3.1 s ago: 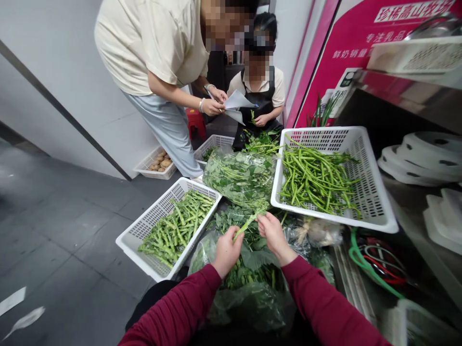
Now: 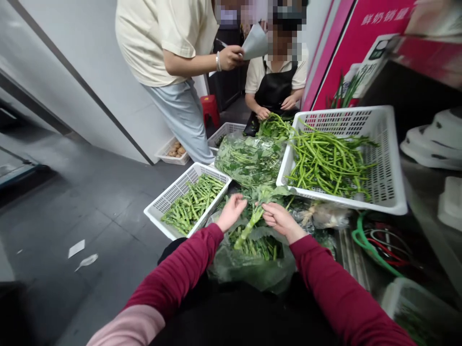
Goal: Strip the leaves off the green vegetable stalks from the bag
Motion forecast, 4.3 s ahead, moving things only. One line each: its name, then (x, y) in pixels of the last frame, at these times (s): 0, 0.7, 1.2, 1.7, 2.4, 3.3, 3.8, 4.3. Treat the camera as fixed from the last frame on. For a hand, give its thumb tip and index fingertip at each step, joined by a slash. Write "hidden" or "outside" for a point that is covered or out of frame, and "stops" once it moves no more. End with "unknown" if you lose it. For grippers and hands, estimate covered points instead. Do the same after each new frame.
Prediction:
green vegetable stalk: (251, 223) (227, 194) (239, 197) (228, 188) (246, 191) (252, 190) (249, 200) (254, 196)
left hand: (251, 207)/(248, 203) (230, 195)/(233, 202) (237, 201)/(239, 210) (235, 193)/(235, 202) (242, 203)/(244, 209) (245, 206)/(247, 207) (242, 204)/(247, 215) (244, 210)/(244, 207)
right hand: (263, 206)/(264, 210) (247, 203)/(246, 205) (247, 184)/(251, 192) (245, 194)/(247, 201) (249, 193)/(250, 199) (257, 193)/(260, 194) (266, 181)/(267, 183) (269, 187)/(269, 185)

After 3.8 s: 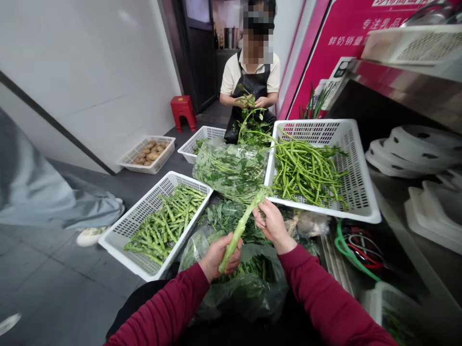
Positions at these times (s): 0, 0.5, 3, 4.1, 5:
bunch of green vegetable stalks: hidden hidden hidden (218, 259) (195, 219)
left hand: (232, 233)/(240, 248) (234, 239)/(233, 233) (237, 265)/(239, 267) (185, 298)/(188, 273) (208, 251)/(206, 247)

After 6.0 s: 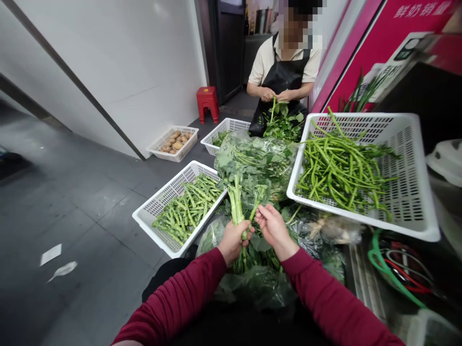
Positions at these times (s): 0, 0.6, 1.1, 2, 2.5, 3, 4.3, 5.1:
bunch of green vegetable stalks: (236, 202) (232, 198) (244, 202) (239, 203) (224, 192) (187, 175) (230, 198) (244, 200)
thin green vegetable stalk: (253, 211) (245, 203) (259, 211) (255, 211) (238, 200) hidden hidden hidden
left hand: (251, 222)/(248, 223) (244, 215)/(245, 221) (251, 223)/(251, 227) (243, 219)/(248, 226) (236, 211)/(236, 215) (203, 185)/(200, 185) (246, 214)/(241, 214) (258, 231)/(252, 225)
right hand: (259, 206)/(263, 211) (252, 223)/(256, 223) (264, 205)/(267, 211) (270, 206)/(267, 203) (259, 224)/(259, 219) (274, 213)/(284, 201) (265, 213)/(270, 210) (259, 216)/(264, 220)

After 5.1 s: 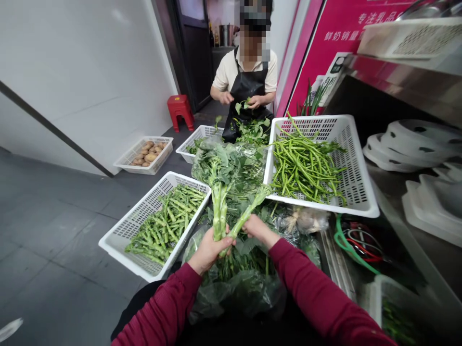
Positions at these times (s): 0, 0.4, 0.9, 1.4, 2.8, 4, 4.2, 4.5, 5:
bunch of green vegetable stalks: (220, 210) (216, 210) (219, 214) (240, 219) (232, 226) (220, 217) (225, 221) (225, 227) (233, 231)
left hand: (234, 240)/(228, 234) (230, 241)/(224, 233) (233, 248)/(229, 240) (231, 248)/(228, 236) (236, 251)/(233, 251) (217, 231)/(219, 231) (220, 236)/(223, 237) (222, 246)/(225, 240) (224, 253)/(228, 243)
right hand: (237, 223)/(243, 226) (253, 203)/(249, 201) (246, 217)/(247, 215) (255, 204)/(258, 209) (251, 210)/(251, 215) (242, 210)/(250, 215) (247, 197)/(250, 207) (245, 209)/(251, 216) (247, 211)/(255, 217)

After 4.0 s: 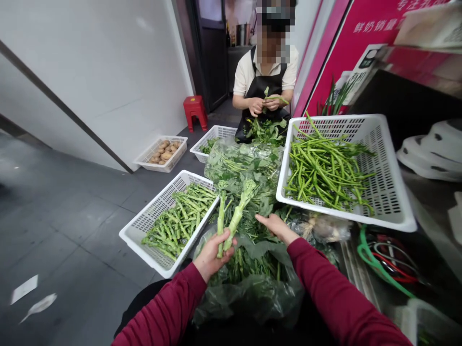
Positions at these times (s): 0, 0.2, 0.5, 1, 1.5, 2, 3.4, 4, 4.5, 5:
bunch of green vegetable stalks: (234, 217) (239, 221) (239, 227) (246, 232) (247, 226) (255, 236) (262, 234) (245, 224) (244, 217) (249, 218)
left hand: (231, 231)/(233, 231) (234, 236)/(236, 237) (236, 247)/(238, 241) (238, 254)/(241, 244) (243, 242)/(247, 239) (244, 251)/(255, 252) (254, 258)/(258, 252) (241, 240)/(242, 238) (245, 238)/(242, 228) (246, 241)/(244, 231)
right hand: (256, 212)/(264, 217) (262, 199)/(266, 209) (260, 211)/(266, 219) (261, 213)/(270, 220) (251, 220)/(257, 225) (270, 204)/(272, 210) unknown

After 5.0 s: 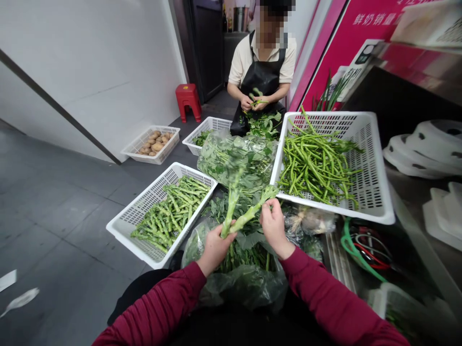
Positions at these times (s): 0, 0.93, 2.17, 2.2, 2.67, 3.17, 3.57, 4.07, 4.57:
bunch of green vegetable stalks: (240, 211) (233, 210) (206, 200) (215, 205) (255, 237) (225, 242) (226, 234) (231, 247) (224, 237)
left hand: (236, 234)/(234, 224) (235, 231)/(236, 225) (213, 223)/(211, 223) (221, 228)/(218, 228) (245, 269)/(244, 271) (218, 251)/(228, 263) (222, 255)/(226, 263) (230, 265)/(229, 261) (220, 261)/(220, 247)
right hand: (263, 205)/(266, 208) (251, 217)/(253, 217) (245, 213)/(246, 218) (244, 214)/(244, 216) (263, 228)/(266, 236) (252, 213)/(259, 220) (228, 244)/(234, 249) (230, 236)/(235, 242) (230, 221)/(233, 222)

